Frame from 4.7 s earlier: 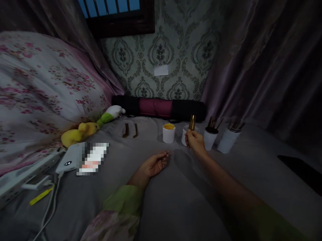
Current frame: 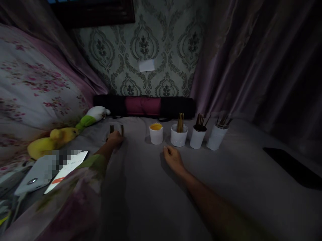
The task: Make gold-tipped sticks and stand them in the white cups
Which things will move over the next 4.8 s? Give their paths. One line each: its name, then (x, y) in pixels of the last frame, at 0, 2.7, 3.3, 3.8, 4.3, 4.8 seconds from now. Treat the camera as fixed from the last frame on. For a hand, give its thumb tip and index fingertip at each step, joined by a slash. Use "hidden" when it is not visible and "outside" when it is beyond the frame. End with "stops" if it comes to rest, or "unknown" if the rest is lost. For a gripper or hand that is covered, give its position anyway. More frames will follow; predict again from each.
thin gold stick: hidden (127, 132) (131, 135) (136, 138) (138, 138) (142, 134)
left hand: (123, 139)/(121, 139) (129, 133)/(130, 134) unknown

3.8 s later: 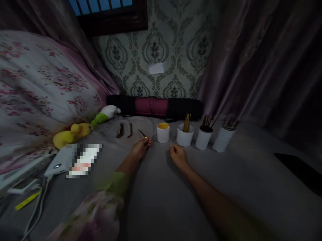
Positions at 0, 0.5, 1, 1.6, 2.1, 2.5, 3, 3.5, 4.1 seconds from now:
thin gold stick: (144, 135) (146, 135) (150, 132) (161, 132) (169, 131) (175, 138) (175, 140) stops
left hand: (149, 139)/(150, 137) (154, 142)/(154, 140) (158, 145)/(159, 143) (161, 150)/(164, 146) (162, 154)/(166, 147) (162, 155)/(167, 151) (163, 156)/(167, 152) (161, 153)/(164, 150) (161, 149)/(163, 149)
right hand: (171, 145)/(169, 152) (171, 145)/(169, 152) (172, 145)/(169, 151) (172, 143)/(169, 149) (172, 142)/(168, 143) (175, 141)/(169, 142) stops

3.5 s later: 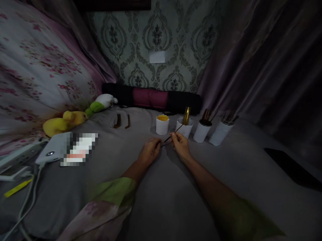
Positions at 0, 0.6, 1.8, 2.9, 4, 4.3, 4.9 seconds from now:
thin gold stick: (175, 133) (175, 133) (178, 129) (177, 131) (178, 130) (181, 128) (198, 114)
left hand: (160, 144)/(163, 142) (161, 141)/(162, 141) (169, 150)/(171, 145) (169, 151)/(170, 146) (168, 149)/(169, 146) (165, 146)/(167, 145) (161, 143)/(162, 141)
right hand: (173, 133)/(169, 135) (175, 133)/(171, 134) (174, 134)/(171, 136) (184, 118)/(181, 121) (186, 113)/(185, 117) (191, 110)/(189, 114) (215, 95)/(210, 99)

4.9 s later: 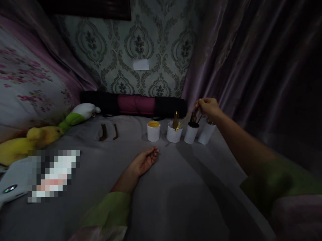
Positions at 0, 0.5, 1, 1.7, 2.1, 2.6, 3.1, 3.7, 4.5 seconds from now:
thin gold stick: (186, 117) (187, 112) (179, 115) (176, 120) stops
right hand: (199, 99)/(196, 104) (199, 94)/(196, 99) (184, 101)/(182, 104) (176, 108)/(174, 111) (174, 110)/(173, 113) (174, 110)/(172, 112) (170, 110)/(170, 111) (174, 111)/(173, 111) (175, 111)/(174, 110)

